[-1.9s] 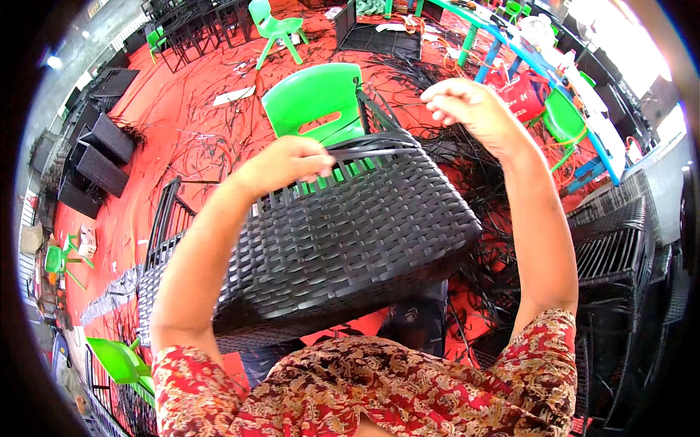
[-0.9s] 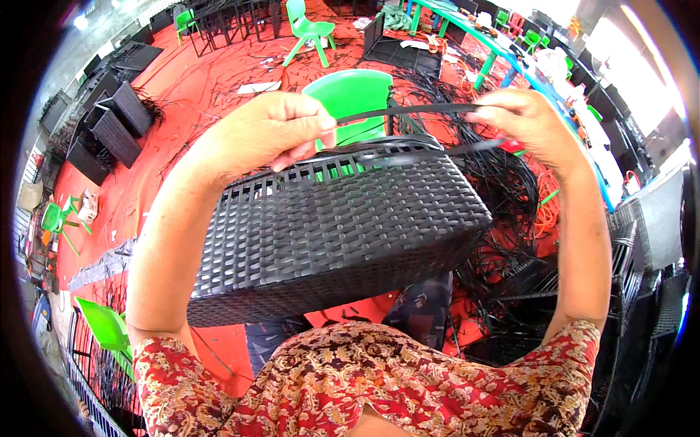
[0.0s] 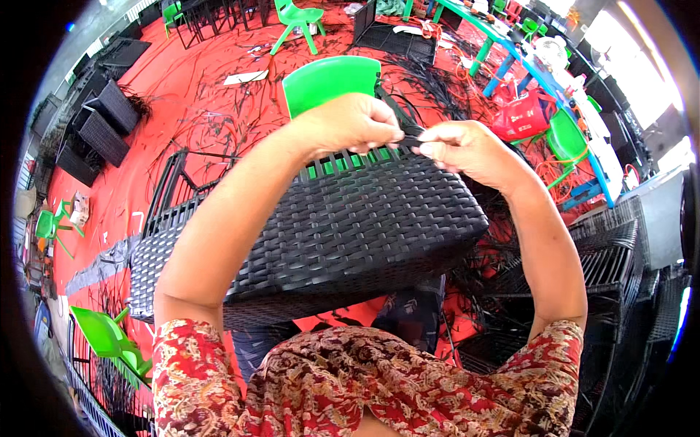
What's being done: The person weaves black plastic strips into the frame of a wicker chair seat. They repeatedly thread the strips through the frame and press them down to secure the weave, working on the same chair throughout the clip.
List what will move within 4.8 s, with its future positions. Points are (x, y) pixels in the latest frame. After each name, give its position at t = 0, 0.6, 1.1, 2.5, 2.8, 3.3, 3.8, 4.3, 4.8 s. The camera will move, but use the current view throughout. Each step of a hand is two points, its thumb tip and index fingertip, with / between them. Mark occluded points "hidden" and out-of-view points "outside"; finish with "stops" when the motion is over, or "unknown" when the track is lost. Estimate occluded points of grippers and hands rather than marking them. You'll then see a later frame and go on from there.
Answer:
black plastic strip: (410, 140) (411, 148) (408, 147) (374, 144) (377, 137) (387, 143) (381, 153) (352, 148) (356, 153)
left hand: (408, 136)/(397, 147) (397, 156)/(393, 156) (401, 153)/(399, 153) (359, 164)/(353, 163) (360, 164)/(358, 162) (374, 164)/(371, 161) (374, 161)/(372, 160) (345, 155)/(341, 155) (346, 169)/(345, 166)
right hand: (425, 146)/(423, 153) (422, 145)/(426, 148) (416, 142)/(422, 143) (388, 143)/(395, 145) (392, 131)/(399, 138) (396, 140)/(401, 143) (387, 151)/(390, 152) (362, 149)/(366, 153) (367, 155)/(368, 150)

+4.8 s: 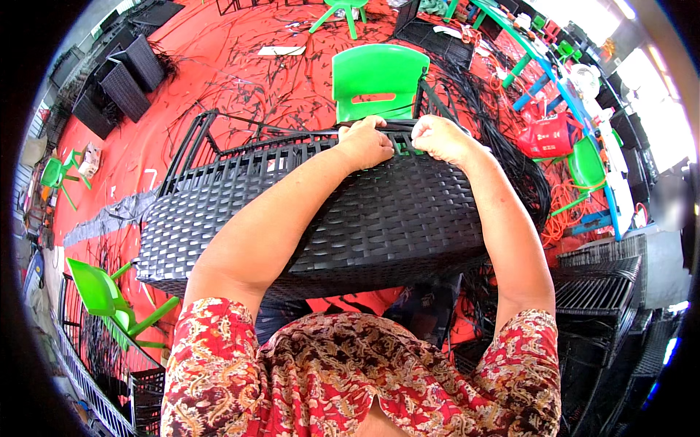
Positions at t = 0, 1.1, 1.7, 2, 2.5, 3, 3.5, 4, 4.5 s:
black plastic strip: (402, 142) (370, 148) (337, 145) (342, 153) (307, 146) (317, 149) (317, 153) (302, 140) (295, 152)
left hand: (390, 155)/(389, 152) (364, 156)/(364, 153) (320, 154)/(322, 149) (335, 161)/(334, 160) (298, 152)/(300, 152) (307, 160)/(310, 155) (310, 163)/(312, 160) (297, 146)/(293, 150) (281, 166)/(284, 161)
right hand: (414, 145)/(415, 141) (378, 149)/(379, 148) (350, 146)/(357, 146) (347, 154)/(354, 150) (315, 147)/(320, 151) (329, 147)/(333, 150) (324, 153)/(325, 153) (310, 146)/(309, 142) (301, 150)/(304, 144)

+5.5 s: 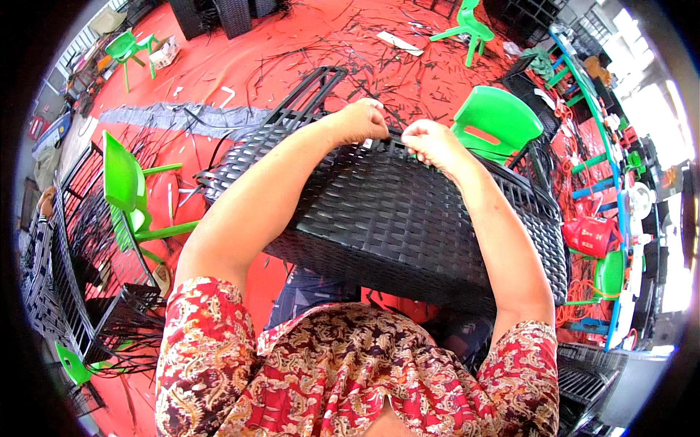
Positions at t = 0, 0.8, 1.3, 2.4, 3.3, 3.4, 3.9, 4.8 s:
black plastic strip: (395, 137) (369, 126) (372, 139) (347, 131) (316, 125) (317, 128) (312, 128) (291, 124)
left hand: (384, 139)/(382, 139) (363, 127)/(360, 129) (357, 148)/(359, 145) (331, 140)/(332, 138) (301, 132)/(303, 130) (303, 135)/(305, 133) (303, 135)/(304, 133) (283, 128)/(283, 129)
right hand: (405, 140)/(406, 142) (378, 128)/(378, 133) (381, 140)/(383, 137) (356, 133)/(359, 128) (321, 124)/(326, 123) (322, 127)/(328, 123) (315, 131)/(321, 124) (292, 128)/(299, 121)

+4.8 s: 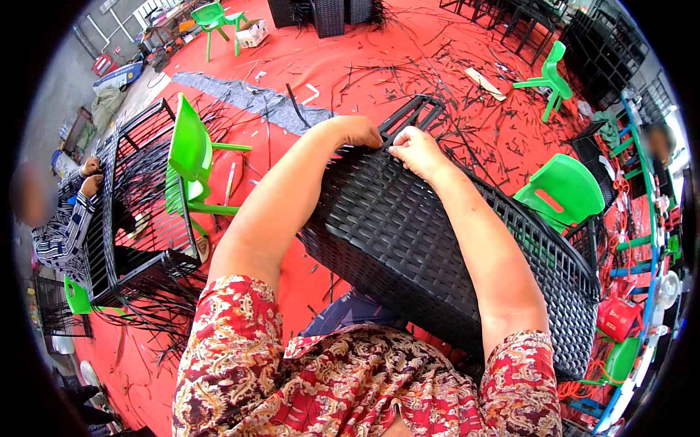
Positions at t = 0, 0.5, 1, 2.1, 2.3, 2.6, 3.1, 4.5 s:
black plastic strip: (386, 147) (308, 144) (517, 226) (502, 220) (498, 218) (494, 213) (468, 207) hidden
left hand: (377, 149)/(376, 148) (269, 112)/(269, 111) (232, 102)/(233, 102) (220, 121)/(217, 120) (222, 122)/(219, 122) (222, 124)/(219, 124) (216, 125)/(211, 124) (493, 234)/(495, 223)
right hand: (387, 152)/(395, 146) (479, 174)/(478, 170) (623, 317)/(620, 316) (590, 290)/(592, 286) (578, 288)/(580, 284) (577, 280)/(576, 282) (603, 279)/(601, 278) (522, 278)/(532, 253)

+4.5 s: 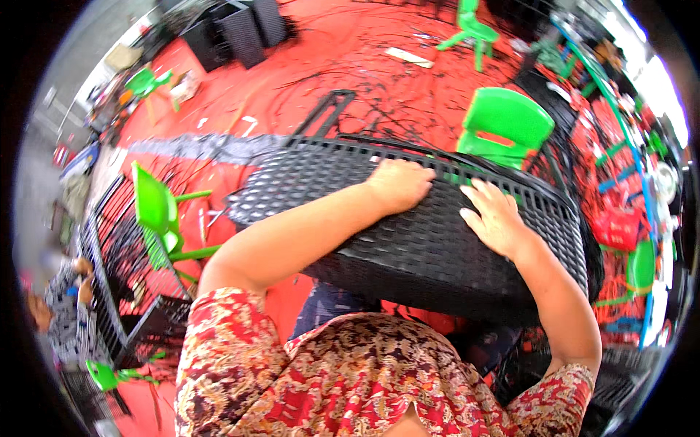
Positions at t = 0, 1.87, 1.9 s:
left hand: (422, 187)/(423, 177) (550, 189)/(541, 183) (545, 182)/(533, 178)
right hand: (467, 218)/(471, 190) (566, 205)/(568, 198) (567, 204)/(569, 197)

